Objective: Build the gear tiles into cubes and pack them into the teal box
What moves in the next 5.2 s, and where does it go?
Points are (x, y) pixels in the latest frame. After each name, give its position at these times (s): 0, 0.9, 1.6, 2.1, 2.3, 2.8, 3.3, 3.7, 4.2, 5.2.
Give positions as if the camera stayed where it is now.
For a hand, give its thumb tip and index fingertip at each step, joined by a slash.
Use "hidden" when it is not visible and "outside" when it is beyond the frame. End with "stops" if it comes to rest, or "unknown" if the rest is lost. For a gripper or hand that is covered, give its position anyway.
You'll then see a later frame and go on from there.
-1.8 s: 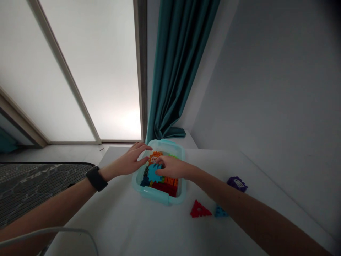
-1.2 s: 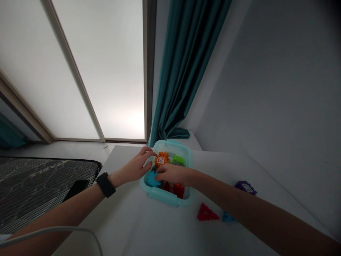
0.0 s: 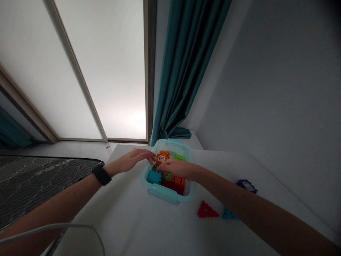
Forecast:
purple window gear tile: (247, 186) hidden (249, 188) (242, 187) (239, 181) (195, 153) (166, 158) (171, 159) (168, 163) (170, 175)
left hand: (149, 153)/(154, 167) (193, 171)/(193, 172) (233, 191)/(234, 194) (225, 182)/(228, 184) (218, 173)/(221, 173) (190, 151)/(184, 146) (168, 157)/(164, 144) (161, 154)/(162, 145) (153, 156)/(157, 148) (156, 177)/(160, 178)
right hand: (157, 169)/(156, 175) (215, 173)/(201, 171) (257, 204)/(238, 175) (246, 197)/(228, 173) (241, 191)/(227, 170) (194, 166)/(186, 153) (165, 166)/(158, 150) (167, 161)/(165, 158) (164, 164)/(162, 160) (167, 177)/(164, 177)

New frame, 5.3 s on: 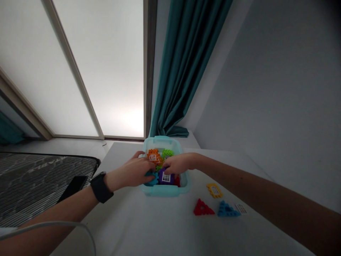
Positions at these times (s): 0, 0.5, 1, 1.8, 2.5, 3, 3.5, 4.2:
yellow window gear tile: (215, 191) (215, 191) (215, 191) (214, 189) (206, 164) (156, 162) (152, 165) (152, 165)
left hand: (153, 178)/(155, 178) (154, 175)/(156, 177) (159, 169)/(158, 172) (212, 187)/(212, 184) (184, 151)/(184, 153) (145, 152)/(148, 152) (146, 154)/(149, 154) (168, 157)/(169, 159)
right hand: (165, 176)/(166, 179) (164, 175)/(160, 180) (170, 170)/(161, 168) (221, 195)/(214, 183) (209, 165)/(204, 160) (158, 158)/(153, 157) (155, 160)/(152, 163) (187, 161)/(182, 158)

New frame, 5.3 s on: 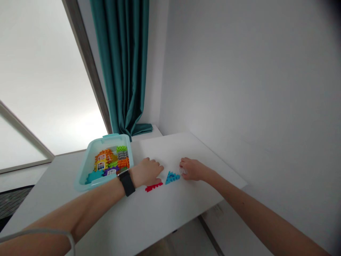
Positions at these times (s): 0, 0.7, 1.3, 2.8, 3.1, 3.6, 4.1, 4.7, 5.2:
small white window insert: (183, 171) (117, 150) hidden hidden hidden hidden hidden hidden hidden
blue triangular gear tile: (172, 178) (172, 178) (172, 178) (169, 174) (144, 157) (110, 152) (112, 150) (116, 162) (116, 162)
left hand: (161, 181)/(159, 173) (93, 155)/(97, 152) (92, 158)/(97, 155) (150, 166)/(151, 162) (132, 155)/(130, 157) (102, 154)/(103, 157) (106, 151)/(107, 153) (100, 153)/(105, 153) (100, 153)/(104, 153)
right hand: (184, 175)/(181, 170) (120, 153)/(120, 147) (113, 147)/(113, 147) (173, 177)/(167, 175) (144, 161)/(139, 156) (109, 157)/(104, 151) (112, 155)/(109, 149) (119, 165)/(117, 160) (121, 165)/(115, 160)

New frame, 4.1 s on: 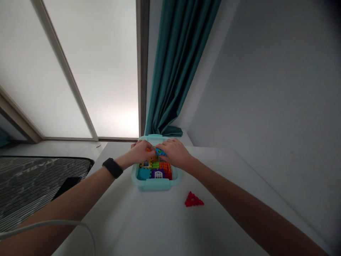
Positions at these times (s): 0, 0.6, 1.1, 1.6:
blue triangular gear tile: (160, 152) (158, 163) (159, 164) (161, 164)
left hand: (156, 152)/(154, 154) (150, 152)/(151, 152) (150, 152)/(150, 152) (147, 152)/(150, 152)
right hand: (160, 157)/(157, 150) (161, 168)/(159, 162) (164, 168)/(158, 162) (192, 190)/(186, 181)

